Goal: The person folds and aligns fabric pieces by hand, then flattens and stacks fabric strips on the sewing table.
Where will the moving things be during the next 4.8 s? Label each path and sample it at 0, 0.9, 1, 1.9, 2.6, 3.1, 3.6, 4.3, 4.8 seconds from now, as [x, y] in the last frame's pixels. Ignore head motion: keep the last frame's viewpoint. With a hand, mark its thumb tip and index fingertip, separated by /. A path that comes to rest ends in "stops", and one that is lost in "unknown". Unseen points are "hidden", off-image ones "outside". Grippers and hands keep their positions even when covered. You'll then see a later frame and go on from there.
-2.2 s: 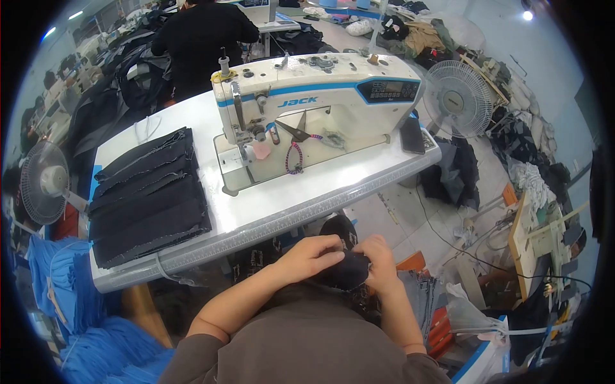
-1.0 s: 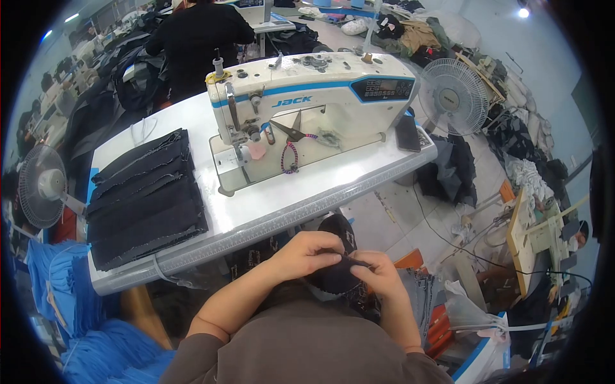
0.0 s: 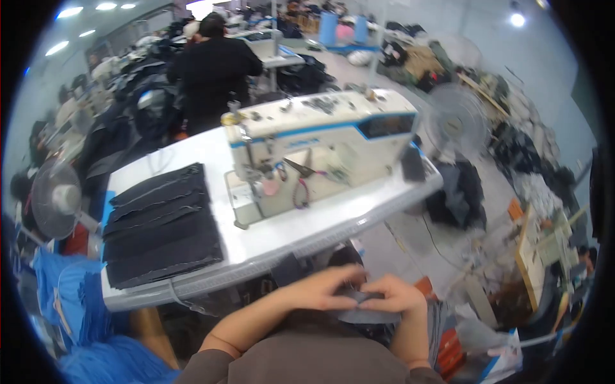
dark denim strip with gray reverse: [361, 307] [350, 297] [349, 297] [378, 275] [363, 290] [363, 289] [362, 289] [359, 297] [358, 300]
left hand: [354, 305]/[366, 277] [339, 290]/[339, 288] [338, 286]/[341, 282] [363, 306]/[355, 300] [359, 276]/[355, 275] [359, 275]/[352, 276] [358, 277]/[351, 276] [348, 291]/[343, 288] [346, 293]/[344, 289]
right hand: [363, 309]/[363, 303] [354, 317]/[349, 314] [352, 321]/[344, 314] [381, 257]/[385, 252] [365, 277]/[371, 265] [365, 275]/[370, 266] [364, 273]/[367, 264] [360, 287]/[364, 272] [374, 291]/[371, 279]

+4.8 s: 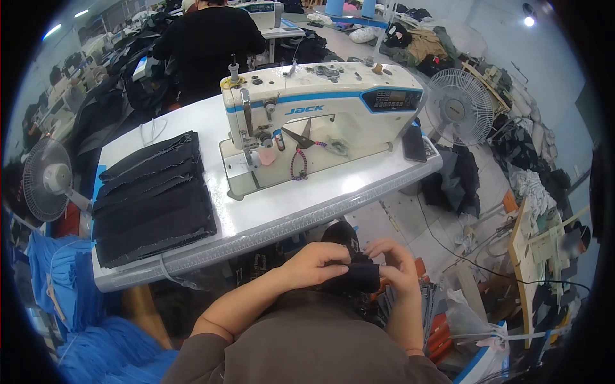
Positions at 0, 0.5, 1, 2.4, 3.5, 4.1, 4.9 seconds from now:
dark denim strip with gray reverse: [357, 278] [350, 279] [388, 270] [320, 196] stops
left hand: [345, 271]/[344, 266] [349, 267]/[347, 262] [341, 273]/[350, 267] [262, 208]/[264, 192] [318, 235]/[317, 199] [318, 236]/[316, 201] unknown
right hand: [375, 270]/[372, 257] [355, 270]/[357, 266] [414, 247]/[408, 239] [376, 170]/[384, 173] [376, 166]/[382, 168] [322, 205]/[325, 183] [331, 198]/[344, 178]

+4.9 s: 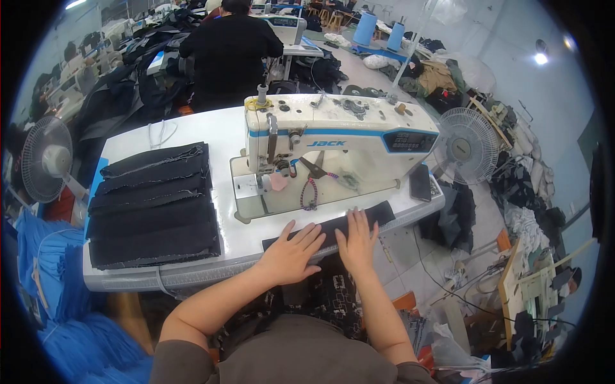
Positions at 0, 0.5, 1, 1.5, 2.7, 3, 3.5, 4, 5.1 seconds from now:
dark denim strip with gray reverse: [331, 230] [332, 231] [332, 231] [329, 231] [309, 235] [178, 238] [149, 245] [149, 250] [156, 246]
right hand: [338, 232]/[352, 213] [353, 225]/[369, 208] [362, 222]/[375, 207] [324, 244]/[326, 223] [374, 222]/[372, 208] [298, 208]/[289, 177] [205, 229]/[195, 212] [201, 262]/[185, 233] [425, 317]/[428, 316]

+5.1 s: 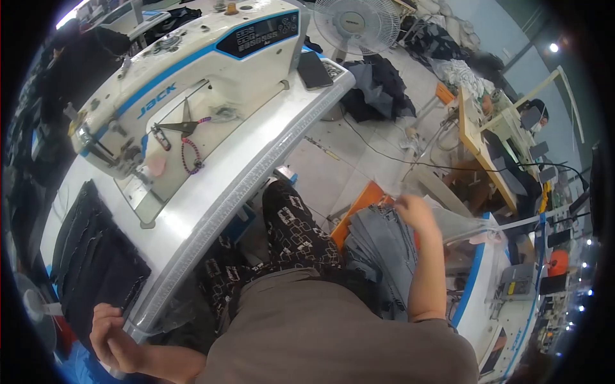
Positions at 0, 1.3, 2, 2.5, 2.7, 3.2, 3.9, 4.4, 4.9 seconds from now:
dark denim strip with gray reverse: hidden [319, 225] [292, 283] [315, 289] [329, 291] [345, 292] [300, 304] [272, 319] [275, 319]
left hand: [112, 336]/[106, 319] [271, 281]/[261, 239] [279, 283]/[283, 272] [298, 301]/[301, 276] [313, 303]/[316, 283] [330, 304]/[337, 290] [292, 316]/[303, 302] [264, 328]/[267, 317] [259, 321]/[261, 308]
right hand: [396, 208]/[400, 204] [325, 231]/[326, 211] [316, 277]/[299, 264] [335, 285]/[320, 270] [348, 285]/[335, 273] [361, 286]/[349, 275] [322, 296]/[306, 288] [293, 305]/[277, 299] [296, 310]/[276, 293]

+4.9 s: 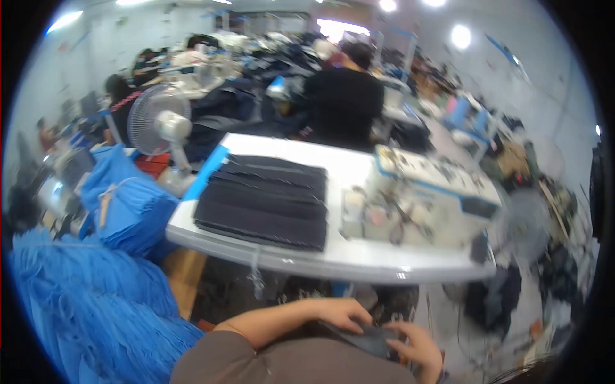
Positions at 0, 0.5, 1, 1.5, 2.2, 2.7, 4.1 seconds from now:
dark denim strip with gray reverse: [367, 341] [377, 340] [384, 326] [399, 313] [397, 312] [404, 311] [417, 307]
left hand: [359, 333]/[366, 330] [368, 335]/[373, 331] [384, 319]/[388, 313] [392, 309]/[405, 304] [395, 307]/[400, 304] [397, 305]/[398, 302] [414, 300]/[410, 300]
right hand: [388, 344]/[387, 328] [389, 343]/[389, 325] [392, 326]/[396, 325] [402, 322]/[405, 319] [389, 329]/[389, 324] [395, 326]/[397, 319] [419, 298]/[427, 295]

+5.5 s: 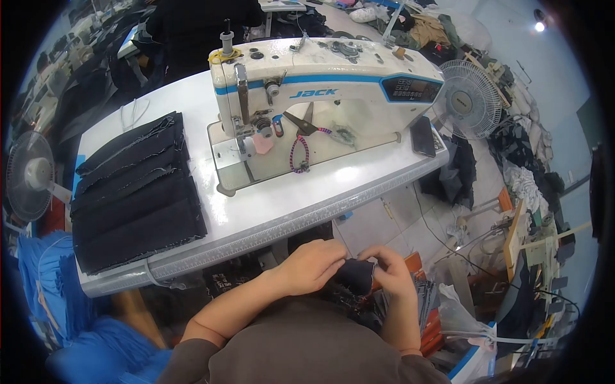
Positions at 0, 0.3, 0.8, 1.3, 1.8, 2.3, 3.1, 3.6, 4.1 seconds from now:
dark denim strip with gray reverse: [356, 276] [353, 274] [361, 277] [344, 269] [346, 276] [343, 254] [407, 248] [375, 273] [361, 274]
left hand: [342, 265]/[342, 260] [343, 268]/[343, 261] [348, 266]/[355, 262] [282, 273]/[297, 237] [336, 266]/[336, 267] [345, 234]/[346, 231] [366, 296]/[375, 289] [363, 258]/[364, 244] [363, 255]/[356, 251]
right hand: [366, 272]/[361, 260] [355, 271]/[356, 262] [376, 284]/[355, 254] [387, 280]/[379, 272] [369, 287]/[367, 279] [356, 304]/[350, 291] [420, 216]/[428, 208] [374, 241]/[384, 236] [366, 249]/[370, 237]

